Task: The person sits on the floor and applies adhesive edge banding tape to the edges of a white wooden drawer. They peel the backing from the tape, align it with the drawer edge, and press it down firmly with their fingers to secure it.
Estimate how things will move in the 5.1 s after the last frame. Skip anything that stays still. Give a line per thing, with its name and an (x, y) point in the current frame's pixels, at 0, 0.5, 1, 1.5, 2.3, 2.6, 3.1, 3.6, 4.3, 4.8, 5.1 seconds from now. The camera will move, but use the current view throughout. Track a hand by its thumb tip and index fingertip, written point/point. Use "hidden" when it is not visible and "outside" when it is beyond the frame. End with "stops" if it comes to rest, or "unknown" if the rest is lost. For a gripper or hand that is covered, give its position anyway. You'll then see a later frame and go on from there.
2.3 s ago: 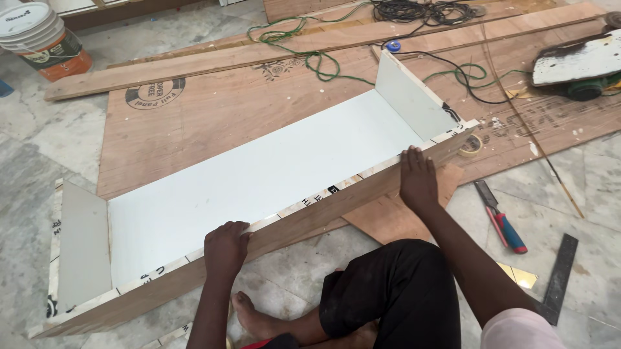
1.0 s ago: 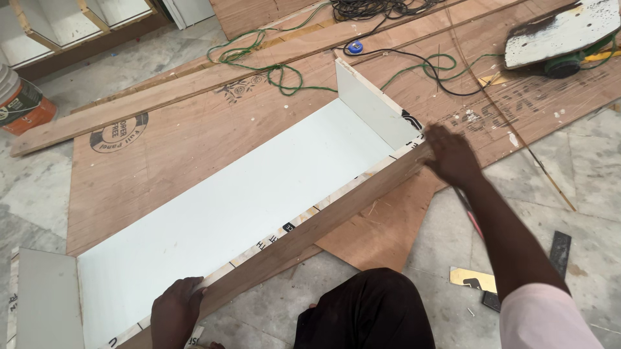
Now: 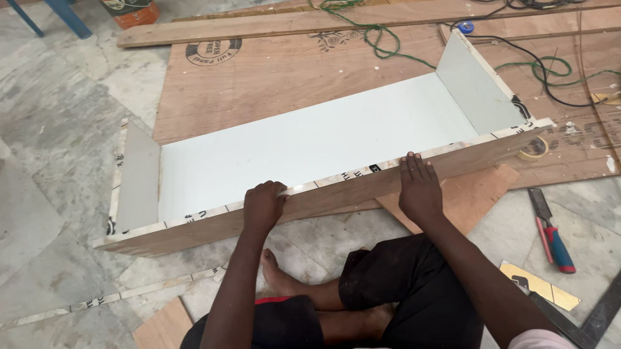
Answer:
left hand: (287, 197)/(283, 190) (286, 196)/(281, 189) (287, 197)/(283, 191) (289, 196)/(285, 189) (283, 196)/(284, 171) (282, 196)/(283, 176) (281, 197)/(281, 179) (280, 198)/(282, 183) (318, 203)/(310, 184) (275, 212)/(251, 199) (319, 208)/(296, 184)
right hand: (412, 184)/(407, 158) (353, 209)/(342, 192) (326, 211)/(337, 177) (400, 177)/(411, 153) (369, 197)/(361, 173) (301, 207)/(288, 190) (422, 170)/(419, 145) (378, 189)/(373, 164) (370, 186)/(355, 168) stops

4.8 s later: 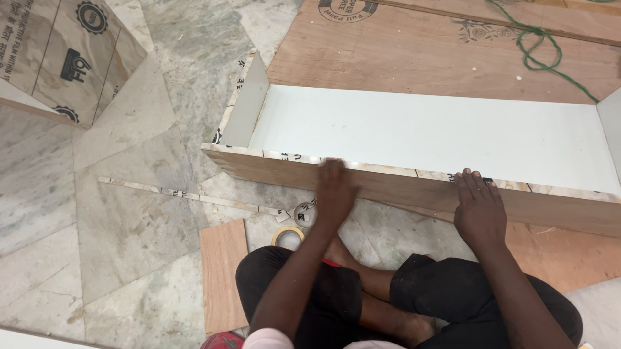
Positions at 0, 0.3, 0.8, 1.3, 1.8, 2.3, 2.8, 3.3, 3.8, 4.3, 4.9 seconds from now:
left hand: (360, 186)/(343, 164) (405, 201)/(393, 167) (356, 182)/(330, 158) (370, 194)/(366, 167) (294, 174)/(269, 153) (443, 233)/(437, 232) (418, 205)/(407, 170) (356, 189)/(355, 163) (272, 165)/(259, 145) (245, 168)/(243, 145) (242, 167)/(236, 147)

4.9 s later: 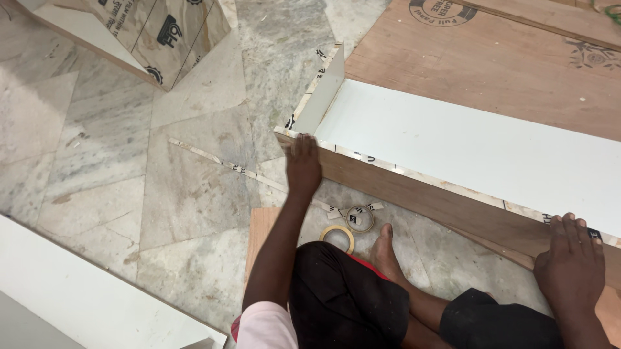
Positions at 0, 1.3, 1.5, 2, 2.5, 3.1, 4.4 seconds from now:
marble-patterned edge banding strip: (515, 208) (509, 207) (508, 207) (507, 208) (506, 207) (504, 206) (496, 204)
left hand: (313, 158)/(312, 137) (265, 141)/(262, 126) (267, 126)/(265, 123) (271, 131)/(267, 128) (336, 163)/(322, 148) (371, 184)/(356, 163) (526, 256)/(525, 223)
right hand: (555, 253)/(559, 222) (547, 251)/(549, 219) (545, 249)/(548, 221) (543, 249)/(547, 225) (544, 249)/(547, 221) (544, 249)/(547, 220) (530, 254)/(545, 219)

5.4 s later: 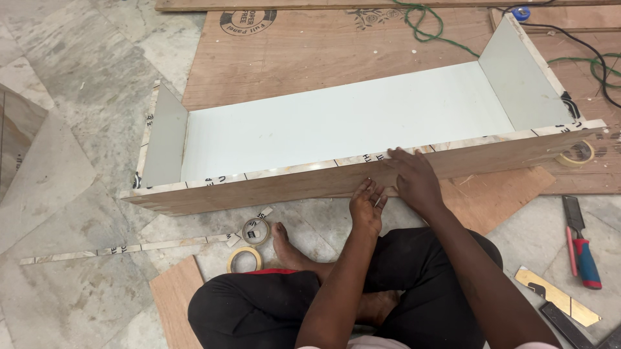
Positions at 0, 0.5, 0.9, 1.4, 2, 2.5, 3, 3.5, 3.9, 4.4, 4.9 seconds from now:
left hand: (370, 186)/(371, 178) (379, 184)/(380, 177) (372, 183)/(376, 177) (365, 175)/(373, 171) (379, 187)/(379, 184) (326, 161)/(322, 165) (323, 163)/(318, 164) (319, 166)/(314, 165) (317, 167)/(311, 168) (322, 166)/(317, 168) (341, 167)/(333, 163)
right hand: (402, 172)/(386, 161) (454, 177)/(446, 165) (455, 181)/(447, 171) (450, 186)/(444, 175) (411, 190)/(409, 166) (365, 180)/(359, 158) (502, 161)/(494, 137) (494, 163)/(491, 138) (583, 149)/(585, 121) (538, 149)/(529, 133) (498, 149)/(497, 138)

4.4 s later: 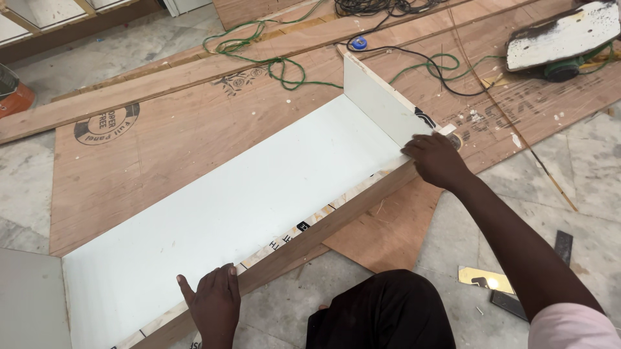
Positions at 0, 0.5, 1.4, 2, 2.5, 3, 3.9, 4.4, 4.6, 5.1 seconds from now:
left hand: (232, 270)/(230, 272) (252, 263)/(242, 261) (262, 261)/(249, 249) (261, 258)/(248, 253) (259, 258)/(247, 255) (259, 258)/(247, 255) (259, 256)/(247, 255) (273, 245)/(262, 242) (338, 215)/(332, 198) (391, 176)/(384, 169)
right hand: (419, 164)/(406, 153) (388, 177)/(383, 168) (389, 207)/(396, 188) (405, 176)/(430, 151) (404, 179)/(426, 153) (406, 176)/(426, 150) (390, 195)/(400, 171) (454, 123)/(451, 121) (449, 124)/(448, 123) (450, 126)/(450, 127)

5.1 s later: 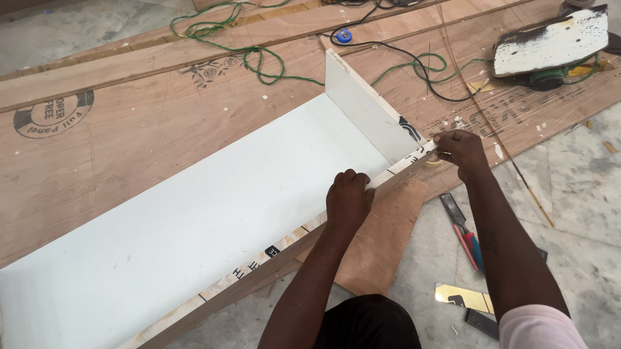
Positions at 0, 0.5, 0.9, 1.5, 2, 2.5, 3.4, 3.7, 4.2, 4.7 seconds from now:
marble-patterned edge banding strip: (219, 286) (217, 285) (218, 285) (220, 280) (220, 279) (218, 281) (223, 278) (224, 274) stops
left hand: (372, 192)/(366, 184) (370, 191)/(364, 183) (372, 191)/(364, 182) (372, 188)/(365, 181) (372, 188)/(364, 180) (371, 191)/(364, 182) (372, 190)/(365, 181) (358, 199)/(349, 191) (325, 220)/(315, 210) (298, 238)/(287, 228)
right hand: (436, 138)/(436, 139) (443, 139)/(438, 137) (435, 140)/(436, 141) (435, 137)/(436, 140) (418, 139)/(449, 124) (398, 154)/(450, 135) (414, 140)/(455, 135) (386, 161)/(421, 161) (354, 180)/(386, 184) (325, 199)/(359, 201)

